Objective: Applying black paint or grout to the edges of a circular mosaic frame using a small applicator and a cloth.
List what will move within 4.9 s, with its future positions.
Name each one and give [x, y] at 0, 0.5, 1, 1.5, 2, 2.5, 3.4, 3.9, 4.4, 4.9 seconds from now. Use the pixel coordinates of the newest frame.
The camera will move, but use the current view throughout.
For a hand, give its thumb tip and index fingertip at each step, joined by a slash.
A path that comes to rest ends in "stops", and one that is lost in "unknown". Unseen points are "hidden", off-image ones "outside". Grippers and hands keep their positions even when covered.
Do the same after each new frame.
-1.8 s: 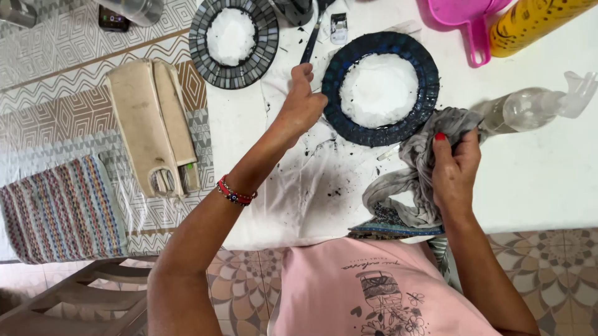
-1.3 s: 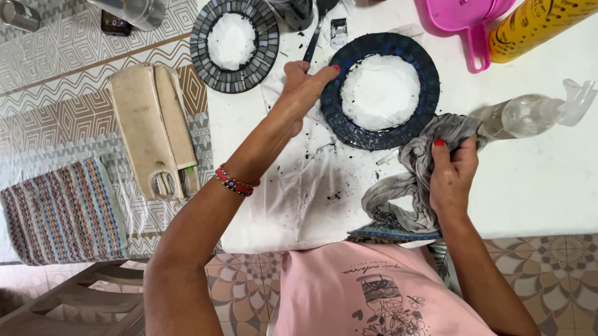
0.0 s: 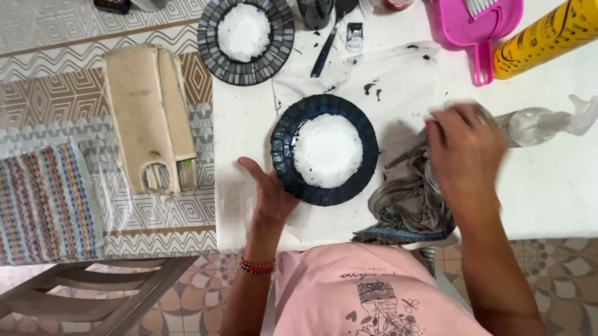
small flat paint-stained applicator: [354, 36] [358, 40] [356, 56] [355, 76] [282, 105] [282, 115] [280, 110] [290, 99] [292, 115] [284, 108]
left hand: [239, 158]/[303, 131] [208, 162]/[255, 146] [273, 113]/[284, 95] [299, 80]/[307, 53] [240, 82]/[224, 60] [228, 85]/[207, 68] [229, 83]/[210, 65] stops
right hand: [428, 115]/[431, 116] [350, 52]/[355, 39] unknown

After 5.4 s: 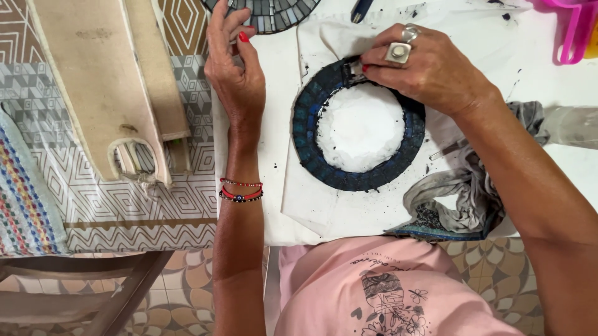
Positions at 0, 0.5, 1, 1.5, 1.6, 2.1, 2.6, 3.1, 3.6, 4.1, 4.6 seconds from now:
small flat paint-stained applicator: [354, 69] [341, 74] [372, 65] [376, 68] [390, 67] [373, 66] [395, 65] [410, 90] [403, 74] [421, 75] [421, 93]
left hand: [237, 35]/[221, 4] [237, 37]/[223, 2] [237, 35]/[223, 2] [236, 37]/[225, 3] [235, 36]/[224, 3] [235, 40]/[226, 3] [236, 38]/[228, 3] [237, 38]/[230, 2] stops
right hand: [363, 69]/[369, 74] [353, 67]/[352, 71] [383, 65]/[383, 66] [392, 72]/[387, 71] [404, 71]/[402, 73] [385, 69]/[383, 72] [410, 71]/[411, 70] [426, 103]/[419, 96] [414, 85]/[409, 84] [431, 85]/[428, 85] [430, 103]/[429, 97]

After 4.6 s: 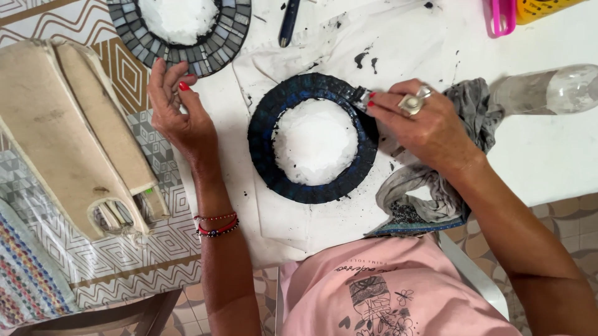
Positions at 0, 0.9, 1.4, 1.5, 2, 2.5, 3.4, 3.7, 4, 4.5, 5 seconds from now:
small flat paint-stained applicator: [363, 98] [377, 78] [377, 95] [379, 97] [390, 120] [393, 141] [404, 142] [391, 157] [385, 171] [424, 191] [513, 158]
left hand: [179, 89]/[160, 61] [179, 86]/[162, 60] [180, 83]/[163, 60] [181, 83]/[163, 60] [180, 83]/[162, 59] [181, 83]/[163, 59] [179, 83]/[164, 59] [178, 82]/[162, 59] [180, 82]/[166, 60] [178, 80]/[164, 61] [255, 101]/[263, 89]
right hand: [375, 106]/[370, 101] [400, 82]/[390, 71] [392, 105]/[384, 98] [394, 108]/[386, 100] [399, 132]/[391, 119] [399, 154]/[394, 136] [411, 155]/[412, 137] [396, 168]/[394, 150] [389, 185]/[388, 165] [426, 176]/[424, 166] [511, 161]/[533, 154]

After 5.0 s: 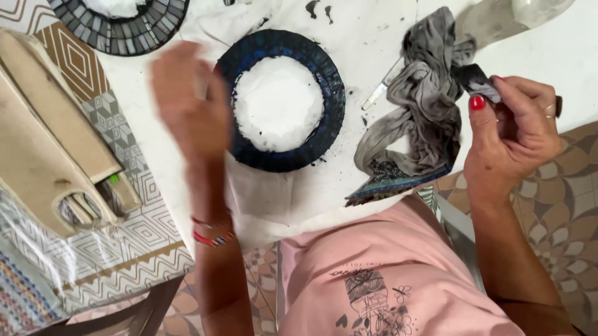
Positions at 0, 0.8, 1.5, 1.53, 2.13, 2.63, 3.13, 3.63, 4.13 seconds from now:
small flat paint-stained applicator: [479, 86] [447, 95] [409, 98] [408, 99] [424, 130] [346, 124] [335, 140] [352, 149] [343, 134]
left hand: [196, 63]/[201, 48] [360, 132]/[372, 144] [317, 128]/[309, 149] unknown
right hand: [478, 90]/[498, 76] [453, 102]/[463, 92] [422, 106]/[425, 95] [423, 106]/[425, 96] [422, 126]/[425, 120] [361, 127]/[362, 127] [344, 152]/[344, 150] [362, 162]/[365, 161] [354, 127]/[354, 112]

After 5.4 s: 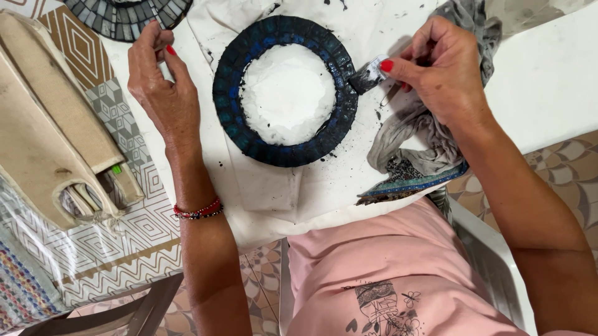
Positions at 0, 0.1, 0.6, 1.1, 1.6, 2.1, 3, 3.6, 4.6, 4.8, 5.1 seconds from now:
small flat paint-stained applicator: [370, 75] [372, 71] [357, 86] [360, 61] [360, 63] [368, 67] [364, 80] [356, 50] outside outside outside
left hand: [161, 52]/[153, 22] [161, 52]/[154, 22] [159, 51]/[151, 22] [159, 50]/[152, 22] [158, 49]/[151, 21] [159, 50]/[152, 22] [159, 49]/[151, 22] [160, 49]/[152, 20] [138, 33]/[78, 7] outside outside
right hand: [381, 62]/[414, 56] [384, 59]/[418, 54] [361, 78]/[401, 73] [364, 52]/[408, 47] [371, 48]/[410, 47] [381, 54]/[418, 58] [375, 65]/[410, 68] [362, 38]/[402, 42] outside outside outside

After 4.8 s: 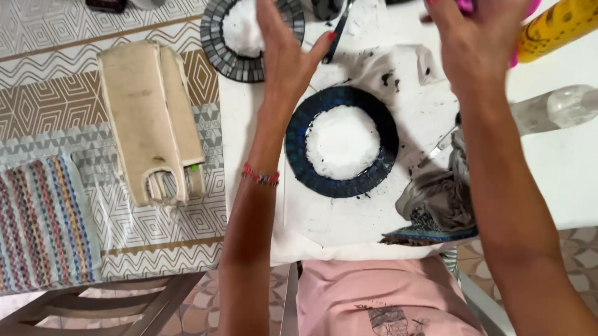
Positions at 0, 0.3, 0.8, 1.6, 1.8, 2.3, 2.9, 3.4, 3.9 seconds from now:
small flat paint-stained applicator: [404, 2] outside outside outside [414, 37] [407, 121] [410, 126] [407, 142] [403, 140]
cup of black grout: [325, 7] outside outside outside outside hidden hidden hidden hidden
left hand: [329, 30]/outside outside [367, 7]/outside outside [352, 1]/outside [270, 88]/[230, 62] [262, 95]/[231, 71] stops
right hand: outside [436, 5]/[430, 4] outside outside [429, 52]/[428, 36] [417, 125]/[420, 121] [420, 134]/[422, 134] [411, 155]/[411, 152] [411, 155]/[404, 153]

